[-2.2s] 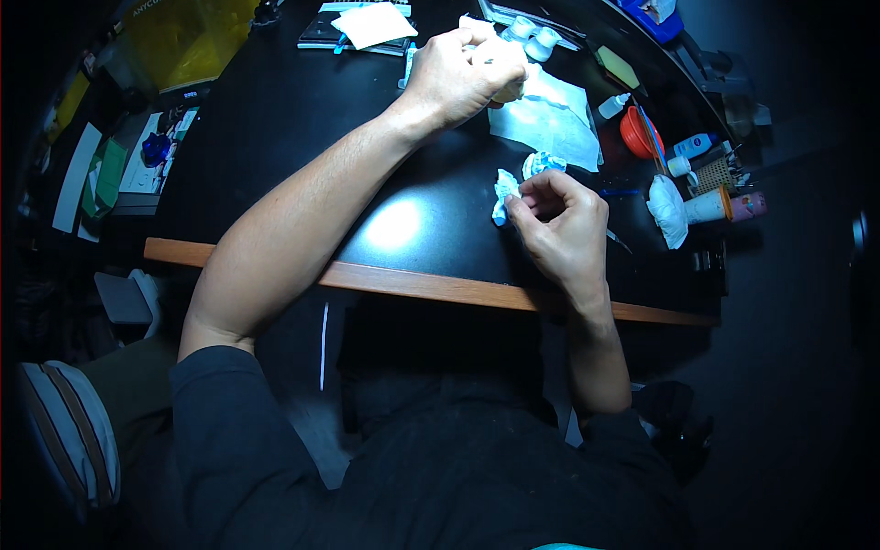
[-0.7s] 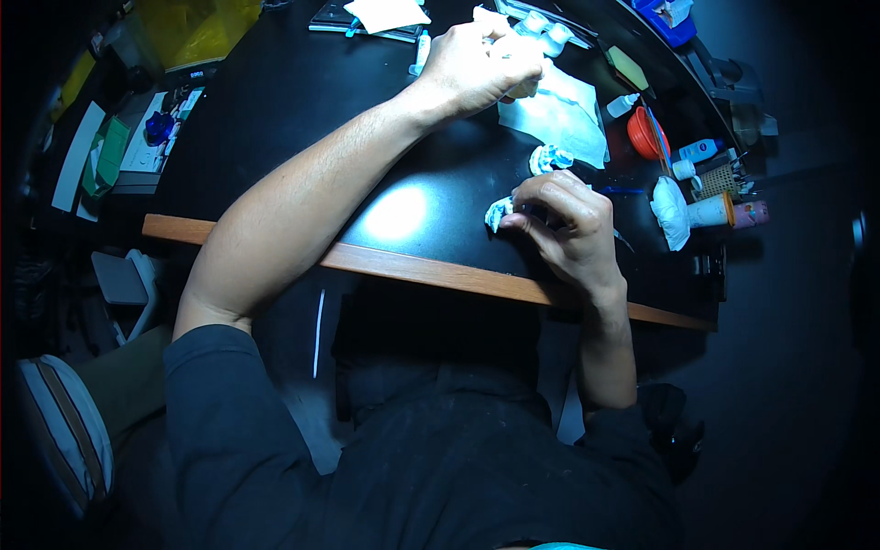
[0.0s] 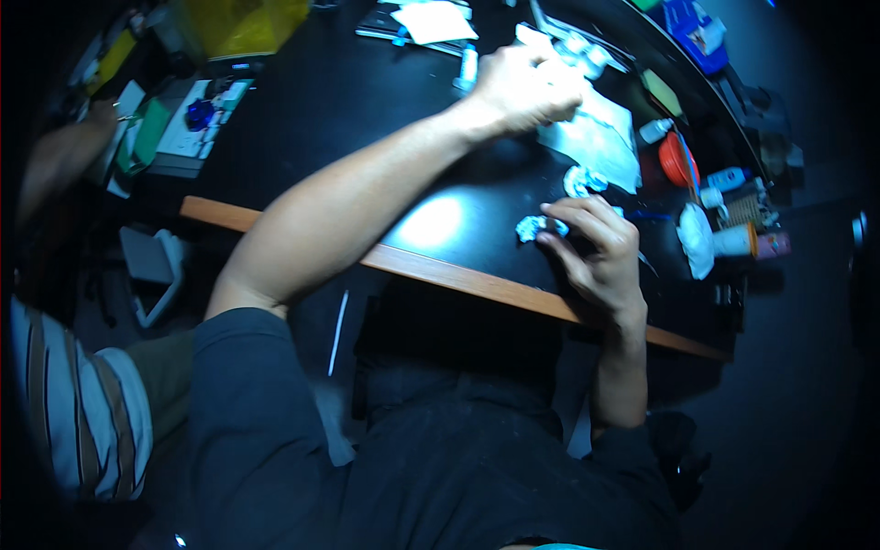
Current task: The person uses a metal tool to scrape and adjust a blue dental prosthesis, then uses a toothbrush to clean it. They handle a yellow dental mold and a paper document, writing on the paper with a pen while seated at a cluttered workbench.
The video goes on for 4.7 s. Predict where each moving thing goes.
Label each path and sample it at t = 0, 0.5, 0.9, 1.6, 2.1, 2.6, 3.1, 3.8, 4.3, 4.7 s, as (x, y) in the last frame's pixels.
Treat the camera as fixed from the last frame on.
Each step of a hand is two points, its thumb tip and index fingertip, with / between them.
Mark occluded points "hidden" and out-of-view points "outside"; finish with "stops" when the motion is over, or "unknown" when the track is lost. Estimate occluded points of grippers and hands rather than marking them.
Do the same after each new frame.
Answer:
small blue dental impression piece: (533, 227) (552, 231) (578, 233) (622, 253) (695, 353) (642, 359) (657, 356) (640, 375) (636, 453) (665, 362)
yellow dental mold: hidden hidden hidden (545, 113) (520, 78) (514, 141) (538, 189) (529, 178) (513, 179) (508, 172)
left hand: (574, 101)/(555, 71) (585, 108)/(557, 78) (580, 108)/(556, 84) (556, 104)/(545, 80) (503, 61)/(503, 51) (518, 116)/(504, 108) (543, 174)/(508, 144) (512, 169)/(506, 140) (492, 150)/(492, 137) (479, 151)/(485, 133)
right hand: (545, 238)/(549, 211) (561, 244)/(569, 217) (585, 241)/(590, 231) (640, 256)/(640, 256) (705, 361)/(710, 339) (644, 362)/(644, 348) (659, 359)/(659, 346) (645, 383)/(644, 366) (644, 448)/(643, 442) (666, 366)/(670, 367)

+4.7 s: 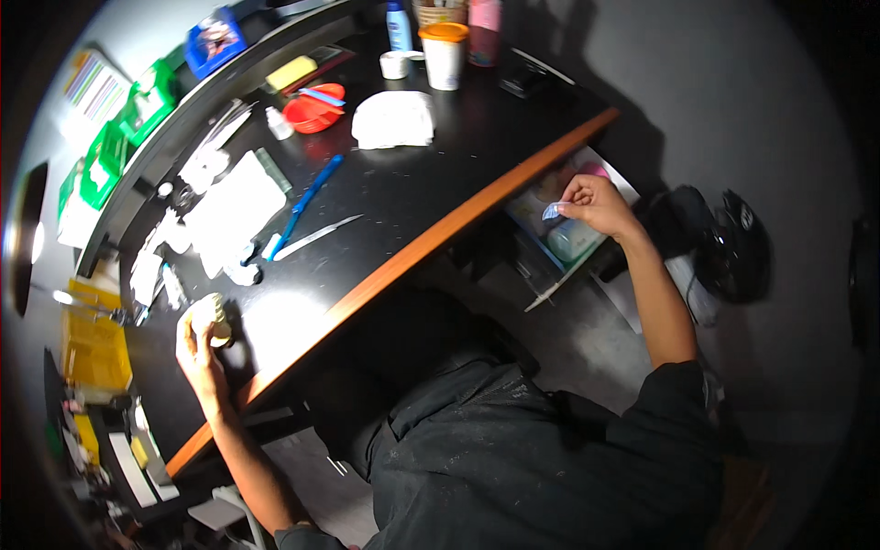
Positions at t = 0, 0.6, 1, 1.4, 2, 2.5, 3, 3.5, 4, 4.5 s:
yellow dental mold: (214, 320) (218, 317) (215, 320) (219, 317) (221, 309) (237, 312) (230, 325) stops
dark green plastic bin: (147, 103) (147, 103) (147, 103) (147, 103) (147, 103) (147, 103) (147, 103) (147, 103) (153, 96) (195, 57)
left hand: (205, 323)/(203, 307) (232, 309)/(215, 298) (228, 311)/(210, 303) (228, 307)/(211, 297) (234, 296)/(217, 286) (239, 305)/(234, 299) (241, 318)/(217, 305) (183, 295)/(163, 280) (191, 96)/(124, 121) (234, 64)/(166, 78)
right hand: (560, 212)/(566, 207) (563, 214)/(550, 193) (628, 272)/(631, 272) (583, 264)/(589, 263) (527, 276)/(512, 244) (368, 289)/(362, 288) (355, 274)/(353, 271) (350, 284)/(345, 280) (356, 294)/(356, 291) (364, 298)/(363, 292)

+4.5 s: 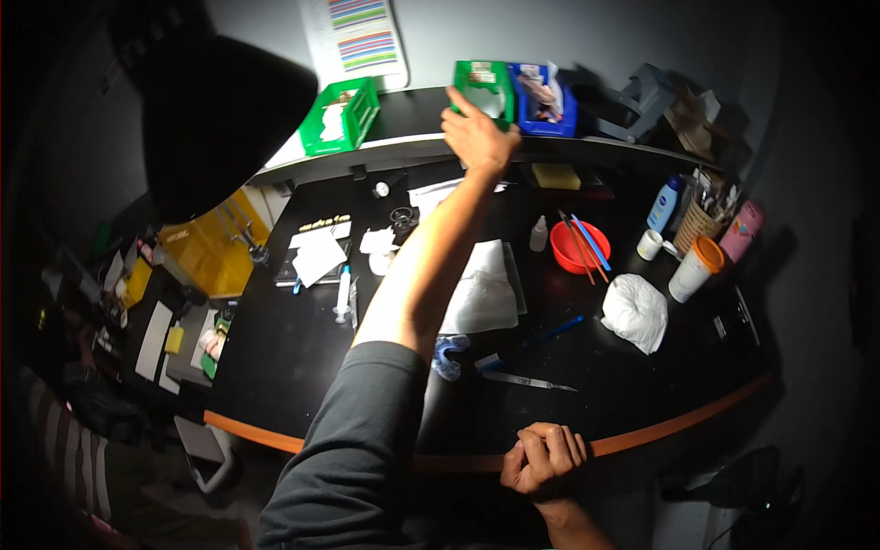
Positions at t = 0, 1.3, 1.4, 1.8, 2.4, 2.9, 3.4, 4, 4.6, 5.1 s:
light green bin with dental models: (214, 348) (226, 341) (221, 343) (179, 340) (311, 228) (390, 89) (400, 89) (402, 118) stops
left hand: (510, 129)/(443, 90) (236, 358)/(200, 334) (226, 355)/(193, 333) (176, 345)/(145, 318) (305, 227)/(272, 184) (407, 89)/(348, 62) (423, 92)/(366, 72) (437, 162)/(404, 129) (302, 272)/(300, 265) (307, 270)/(306, 263)

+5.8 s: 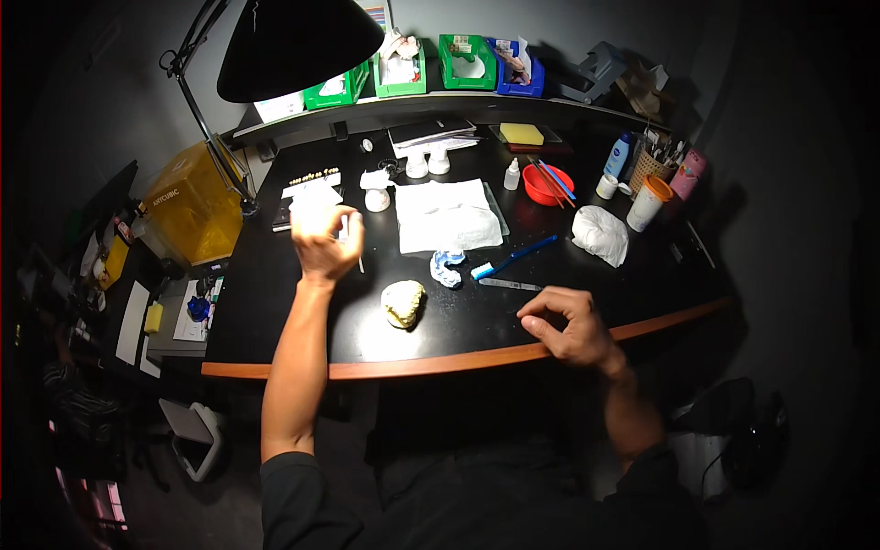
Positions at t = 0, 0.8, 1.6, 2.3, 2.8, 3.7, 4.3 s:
folded paper document: (467, 67) hidden hidden hidden (508, 14) (560, 108) (499, 200)
left hand: (349, 216)/(346, 215) (399, 226)/(382, 242) (409, 231)/(391, 246) (402, 226)/(388, 243) (401, 226)/(393, 236) (384, 208)/(377, 216) (474, 204)/(427, 163)
right hand: (528, 314)/(525, 312) (471, 67)/(469, 66) (459, 78)/(454, 67) (463, 47)/(466, 48) (500, 22)/(503, 24) (599, 94)/(573, 81) (530, 175)/(488, 165)

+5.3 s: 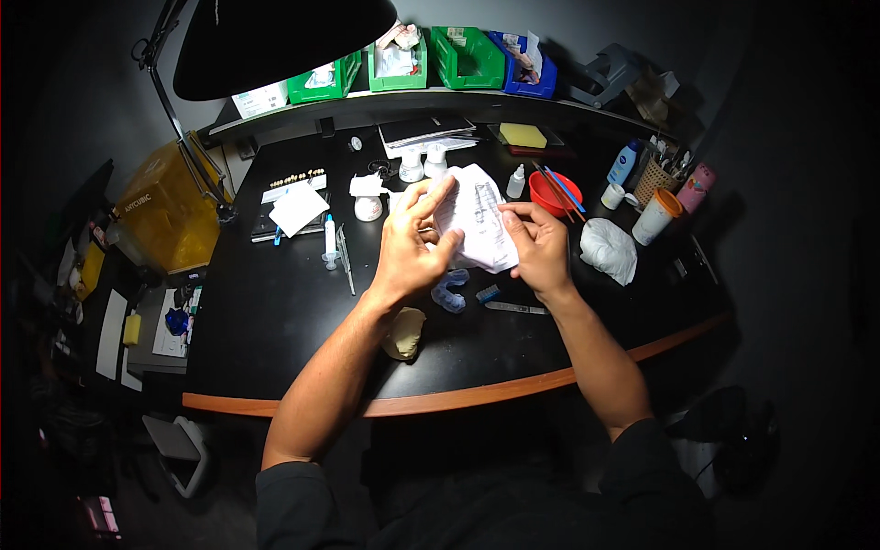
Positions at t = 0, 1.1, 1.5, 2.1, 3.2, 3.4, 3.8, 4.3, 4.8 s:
folded paper document: (474, 220) (483, 208) (498, 232) (493, 233) (453, 194) (453, 196) (466, 199) (369, 204) (345, 176)
left hand: (454, 231)/(454, 178) (458, 245)/(457, 204) (474, 263)/(465, 196) (461, 255)/(452, 207) (436, 232)/(433, 180) (435, 231)/(432, 178) (430, 226)/(425, 157) (355, 179)/(367, 163) (357, 180)/(361, 158)
right hand: (506, 217)/(497, 210) (588, 222)/(538, 182) (580, 226)/(547, 172) (561, 220)/(523, 170) (499, 225)/(491, 214) (502, 220)/(497, 214) (498, 228)/(493, 218) (500, 186)/(493, 186) (479, 146)/(486, 138)

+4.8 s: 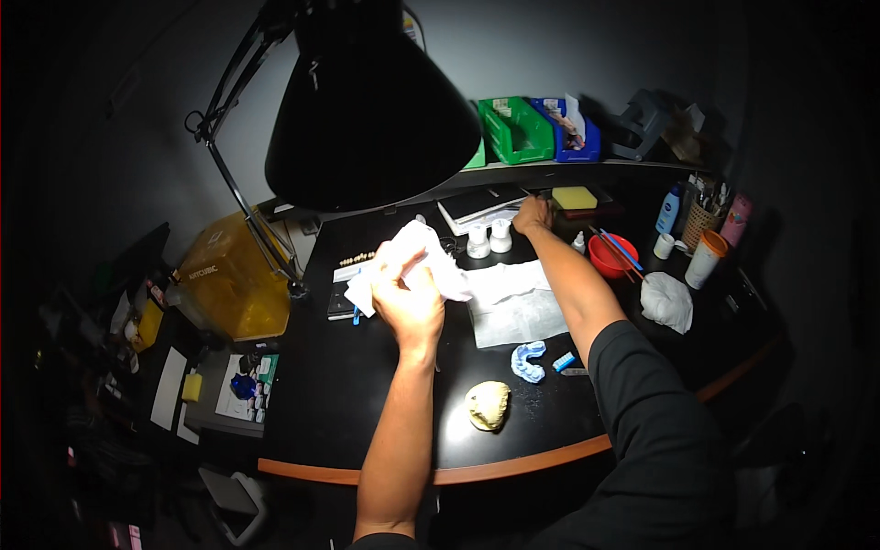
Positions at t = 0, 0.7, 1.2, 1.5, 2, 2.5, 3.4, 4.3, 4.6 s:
folded paper document: (413, 261) (521, 287) (650, 391) (653, 395) (653, 399) (656, 399) (655, 398) stops
black pen: hidden (564, 165) (662, 340) (661, 336) (672, 342) (671, 345) (672, 342) stops
left hand: (425, 265)/(426, 244) (520, 288)/(508, 255) (645, 428)/(641, 386) (646, 443)/(644, 401) (636, 434)/(640, 398) stops
right hand: (524, 213)/(529, 204) (565, 206)/(568, 205) (651, 334)/(646, 332) (636, 326)/(640, 341) (635, 353)/(658, 356) (634, 355)/(656, 360) (636, 350)/(657, 356) (641, 352)/(662, 358) (644, 349)/(663, 355)

